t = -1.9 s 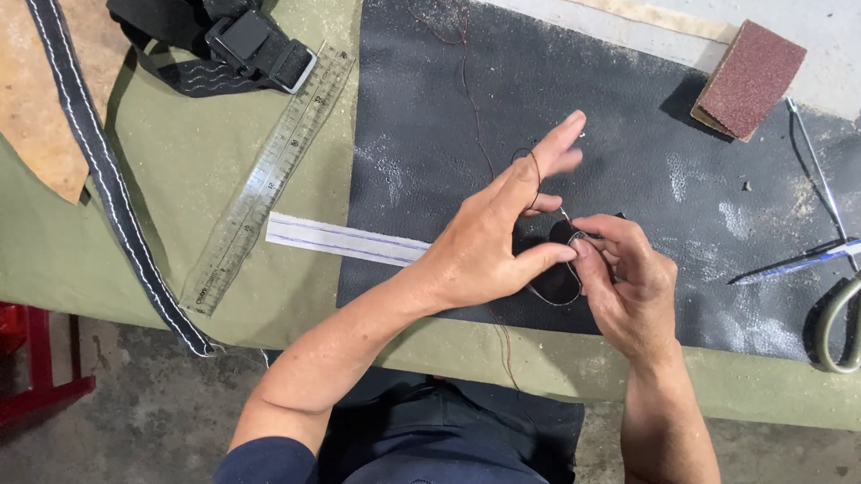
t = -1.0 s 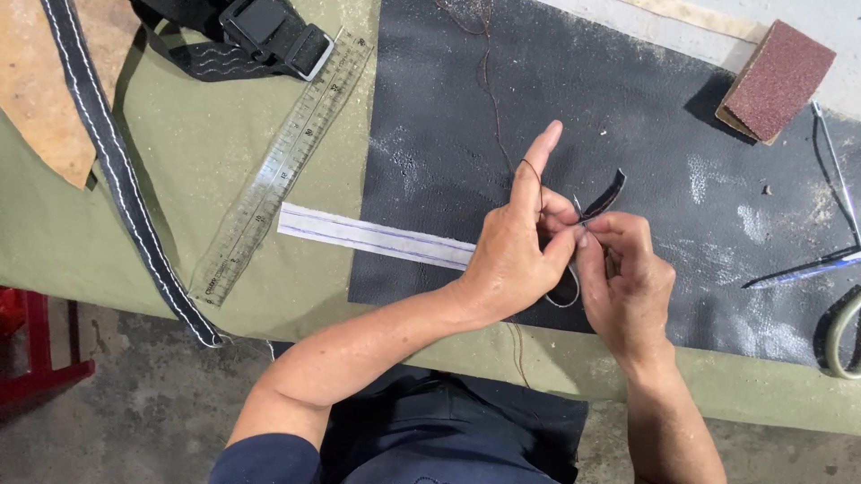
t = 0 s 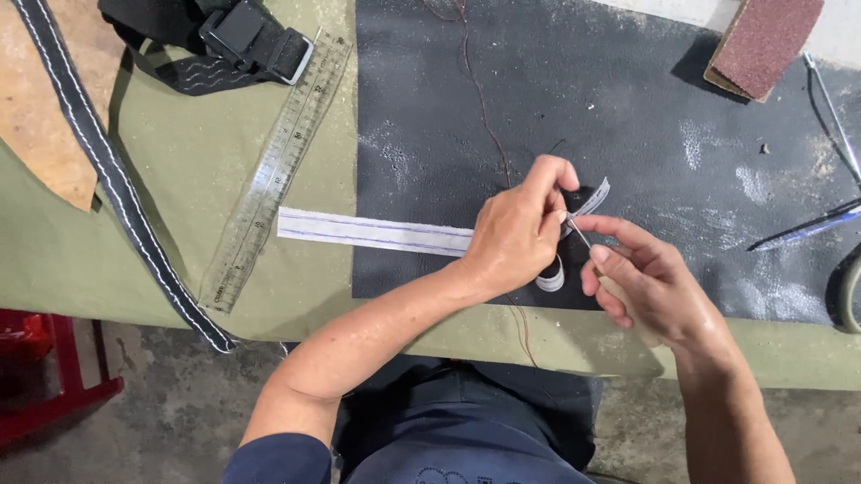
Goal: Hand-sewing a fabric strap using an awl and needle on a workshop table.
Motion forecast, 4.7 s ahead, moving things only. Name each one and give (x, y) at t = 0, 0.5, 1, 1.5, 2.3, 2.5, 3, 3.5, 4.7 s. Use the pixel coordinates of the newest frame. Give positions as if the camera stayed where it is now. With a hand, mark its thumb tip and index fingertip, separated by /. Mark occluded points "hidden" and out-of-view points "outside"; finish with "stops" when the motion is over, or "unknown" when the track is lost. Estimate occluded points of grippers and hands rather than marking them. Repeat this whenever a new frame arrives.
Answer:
black strap with white blue-lined backing: (444, 241) (451, 236) (439, 237) (452, 239) (455, 237) (454, 237) (456, 237) (460, 237) (463, 238)
wooden-handled awl: (612, 282) (617, 288) (627, 292) (649, 288) (632, 302) (641, 304) (660, 310) (651, 311) (650, 301)
long brown thread: (507, 169) (507, 168) (506, 168) (504, 180) (505, 186) (511, 188) (517, 193) stops
left hand: (548, 215)/(568, 189) (550, 211)/(560, 204) (563, 219)/(559, 215) (589, 236)/(592, 218) (600, 249)/(605, 231) (605, 255)/(609, 233) (600, 250)/(607, 242) (597, 257)/(614, 261) (602, 260)/(612, 250)
right hand: (595, 252)/(573, 225) (597, 258)/(573, 228) (613, 265)/(586, 236) (627, 274)/(628, 248) (622, 304)/(626, 284) (627, 297)/(633, 275) (647, 301)/(648, 275) (633, 302)/(632, 276) (627, 302)/(627, 279)

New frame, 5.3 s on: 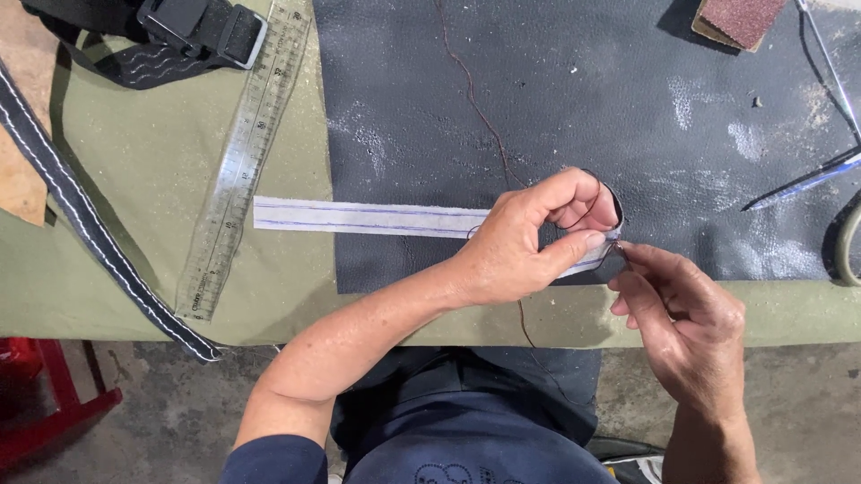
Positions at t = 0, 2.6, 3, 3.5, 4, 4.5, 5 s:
black strap with white blue-lined backing: (451, 222) (432, 223) (439, 228) (451, 233) (439, 228) (458, 229) (465, 218)
wooden-handled awl: (648, 276) outside outside (628, 340) (637, 337) (634, 315) (622, 312)
long brown thread: (507, 175) (509, 152) (506, 164) (483, 170) (488, 154) stops
left hand: (596, 236)/(606, 220) (561, 194)/(619, 125) (595, 219)/(638, 151) (604, 256)/(645, 151) (586, 239)/(622, 143) (604, 262)/(610, 141) (600, 252)/(616, 147)
right hand: (623, 278)/(624, 252) outside outside (650, 261)/(648, 267) (671, 263)/(680, 272) (660, 249)/(668, 262) (653, 249)/(657, 250)

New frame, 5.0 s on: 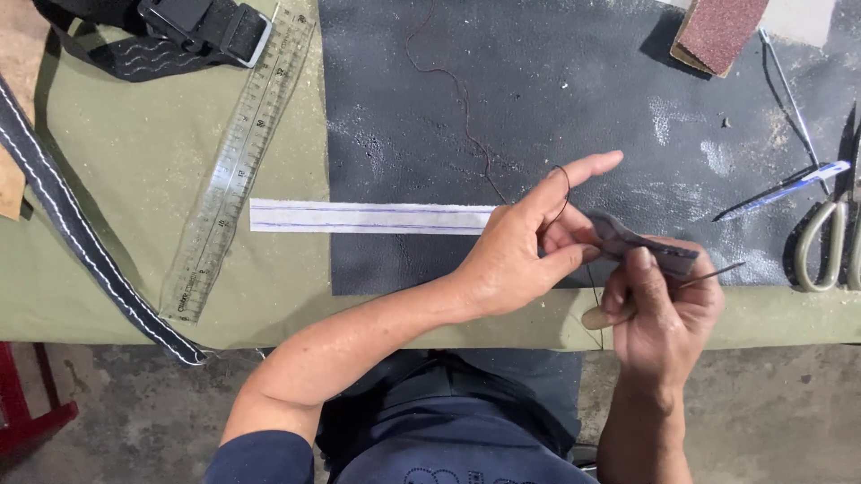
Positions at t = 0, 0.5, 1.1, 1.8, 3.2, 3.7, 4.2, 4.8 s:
black strap with white blue-lined backing: (464, 221) (560, 236) (543, 228) (453, 225) (487, 295) (555, 310) (541, 280) (552, 273)
wooden-handled awl: (612, 312) (646, 321) (673, 320) (639, 326) (655, 340) (661, 334) (602, 356) (602, 333)
long brown thread: (487, 161) (588, 221) (485, 167) (507, 163) (515, 172) (515, 172) (515, 172) (548, 250)
left hand: (593, 254)/(610, 155) (573, 191)/(596, 175) (455, 82)/(491, 94) (597, 232)/(630, 211) (494, 295)/(529, 293) (588, 355)/(611, 291) (566, 288)/(574, 248) (551, 241)/(584, 219)
right hand: (640, 252)/(643, 254) (699, 259)/(696, 276) (737, 264)/(743, 270) (667, 269)/(668, 268) (610, 305)/(611, 313) (610, 301)/(612, 294) (583, 303)/(581, 280) (572, 314)/(556, 313)

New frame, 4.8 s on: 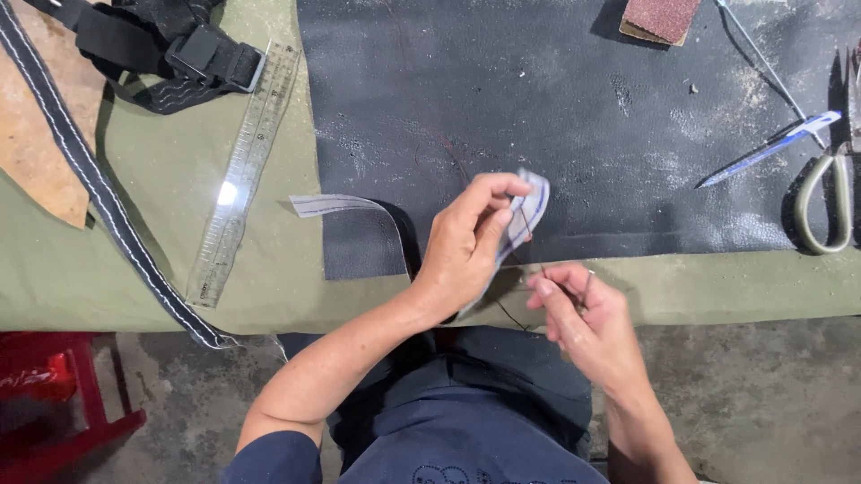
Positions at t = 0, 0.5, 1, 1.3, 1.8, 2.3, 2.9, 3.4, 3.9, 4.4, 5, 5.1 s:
black strap with white blue-lined backing: (509, 239) (480, 239) (477, 257) (487, 264) (491, 268) (493, 271) (428, 285) (436, 287) (430, 289) (461, 266) (504, 236) (489, 216)
wooden-handled awl: (576, 301) (679, 325) (593, 337) (593, 340) (586, 338) (583, 335) (578, 330) (591, 342) (577, 339) (580, 334) (582, 296) (581, 289)
long brown thread: (525, 229) (573, 267) (493, 189) (496, 196) (532, 219) (539, 228) (515, 209) (520, 212) (519, 209) (511, 209) (478, 169) (477, 162)
left hand: (506, 210)/(530, 185) (502, 238)/(529, 198) (509, 264)/(535, 212) (520, 281)/(540, 213) (519, 285)/(533, 214) (517, 284)/(536, 218) (523, 282)/(550, 229) (537, 287)/(554, 259) (518, 276)/(540, 249) (494, 269)/(491, 202) (494, 240)/(527, 186) (497, 224)/(517, 165)
right hand: (544, 284)/(530, 286) (673, 299)/(663, 255) (553, 293)/(530, 285) (564, 298)/(542, 285) (564, 310)/(546, 291) (559, 306)/(546, 292) (547, 300)/(555, 303) (536, 294)/(550, 301) (525, 284)/(532, 288) (537, 287)/(525, 288) (532, 255)/(519, 251) (534, 240)/(523, 239)

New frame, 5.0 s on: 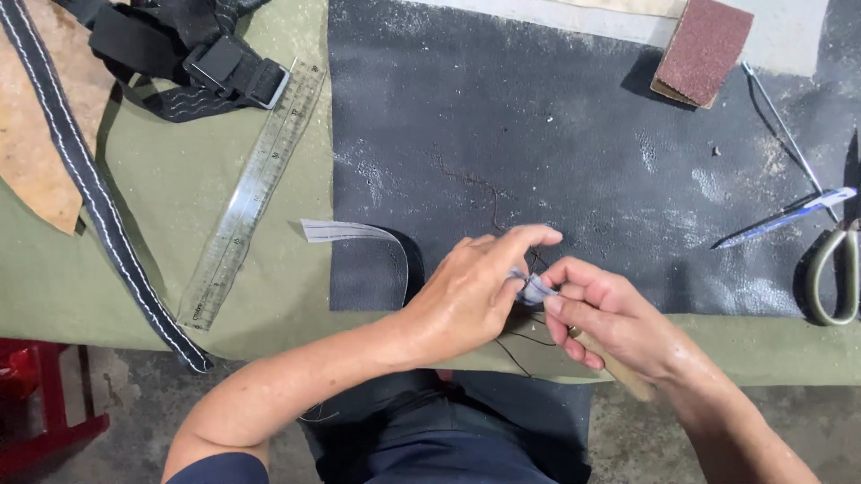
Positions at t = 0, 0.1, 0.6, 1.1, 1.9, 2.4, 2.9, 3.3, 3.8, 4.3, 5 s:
black strap with white blue-lined backing: (522, 282) (507, 260) (488, 245) (484, 263) (499, 281) (501, 290) (507, 292) (514, 329) (505, 328) (531, 391) (553, 393)
wooden-handled awl: (599, 352) (597, 344) (590, 331) (600, 361) (606, 384) (603, 384) (609, 379) (607, 376) (581, 374) (641, 418) (621, 410)
long brown thread: (498, 208) (496, 200) (485, 185) (491, 191) (494, 203) (535, 257) (550, 256) (527, 242) (531, 246) (529, 254) (531, 256)
left hand: (514, 286)/(553, 236) (516, 270)/(543, 213) (518, 263)/(514, 203) (521, 283)/(522, 216) (530, 307)/(540, 243) (532, 311)/(543, 250) (532, 309)/(547, 254) (519, 318)/(551, 283) (530, 314)/(536, 296) (531, 365)/(551, 335) (547, 351)/(568, 321)
right hand: (549, 304)/(535, 298) (551, 288)/(539, 285) (551, 278)/(547, 274) (566, 309)/(540, 274) (567, 332)/(540, 308) (564, 333)/(539, 315) (568, 329)/(548, 315) (560, 326)/(558, 325) (567, 343)/(550, 306) (613, 400)/(623, 369) (597, 403)/(641, 370)

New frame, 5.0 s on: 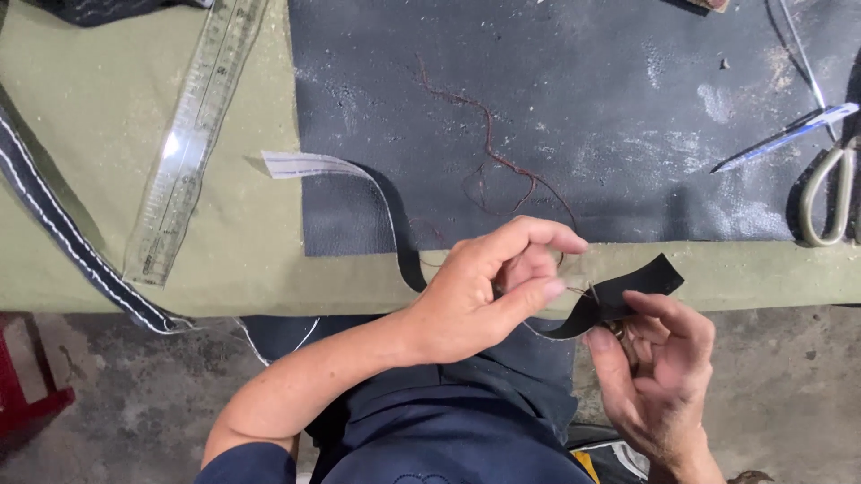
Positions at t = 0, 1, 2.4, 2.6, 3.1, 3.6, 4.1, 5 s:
black strap with white blue-lined backing: (552, 329) (602, 271) (491, 291) (476, 303) (521, 304) (542, 261) (425, 265) (428, 277)
wooden-handled awl: (622, 340) (618, 318) (607, 257) (613, 267) (616, 283) (596, 267) stops
long brown thread: (535, 181) (536, 190) (511, 152) (508, 160) (494, 157) (494, 163) (496, 166) (511, 168)
left hand: (555, 284)/(579, 250) (577, 300)/(582, 203) (499, 192)/(470, 86) (433, 153)/(426, 137) (558, 228)/(594, 189) (575, 257)/(561, 224) (553, 247)/(547, 261) (570, 252)/(579, 196)
right hand: (597, 335)/(644, 299) (595, 303)/(594, 273) (578, 260)/(598, 222) (587, 276)/(605, 236) (595, 290)/(611, 259) (583, 274)/(589, 234) (587, 280)/(616, 245) (585, 283)/(590, 243)

